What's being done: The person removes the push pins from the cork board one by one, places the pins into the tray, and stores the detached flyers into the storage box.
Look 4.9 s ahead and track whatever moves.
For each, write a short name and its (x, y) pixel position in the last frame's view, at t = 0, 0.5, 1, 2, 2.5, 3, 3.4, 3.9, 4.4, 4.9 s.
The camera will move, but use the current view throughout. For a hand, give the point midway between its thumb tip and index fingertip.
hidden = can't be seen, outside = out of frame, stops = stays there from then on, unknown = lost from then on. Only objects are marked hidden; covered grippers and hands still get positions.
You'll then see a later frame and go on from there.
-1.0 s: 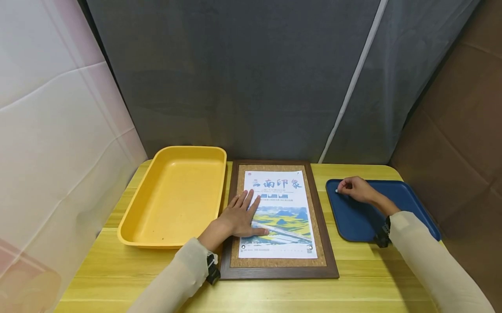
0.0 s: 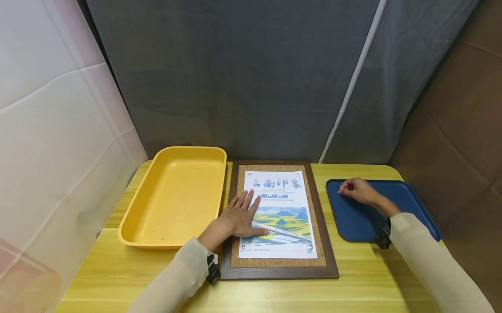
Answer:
right hand: (329, 192) (329, 189) (321, 191) (308, 208) (304, 223) (301, 237) (301, 243) stops

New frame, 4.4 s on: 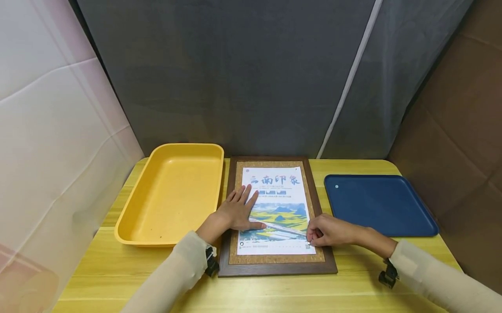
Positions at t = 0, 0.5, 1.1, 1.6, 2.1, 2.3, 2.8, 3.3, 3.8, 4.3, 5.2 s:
black push pin: (309, 242) (309, 243) (309, 243) (309, 238) (309, 230) (310, 226) (317, 215) (324, 203) (331, 196) (335, 193) (336, 193)
right hand: (298, 241) (299, 242) (300, 244) (301, 237) (301, 229) (302, 225) (308, 214) (314, 203) (321, 195) (324, 192) (326, 192)

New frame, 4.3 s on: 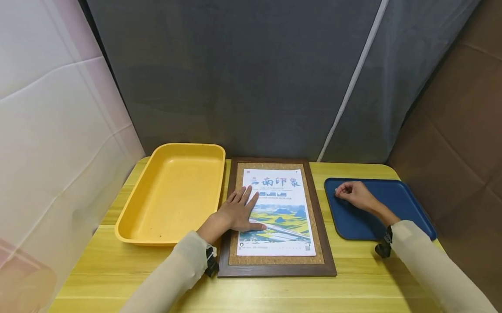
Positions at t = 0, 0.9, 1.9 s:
right hand: (324, 194) (326, 194) (310, 182)

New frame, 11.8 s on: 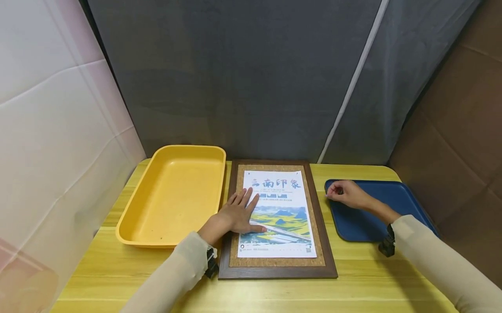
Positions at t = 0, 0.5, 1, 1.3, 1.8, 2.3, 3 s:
pink push pin: (327, 197) (335, 199) (338, 201) stops
right hand: (317, 196) (325, 198) (328, 201) (330, 202) (328, 201) (315, 202) (289, 213)

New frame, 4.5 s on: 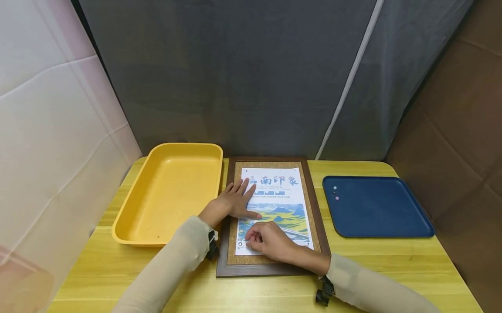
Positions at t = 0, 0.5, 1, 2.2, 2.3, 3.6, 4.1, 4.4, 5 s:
black push pin: (240, 243) (240, 243) (241, 244) (241, 245) (241, 246) (250, 247) (259, 241) (264, 238) (272, 228)
right hand: (236, 242) (233, 242) (234, 242) (233, 244) (233, 245) (242, 246) (252, 239) (256, 237) (263, 228)

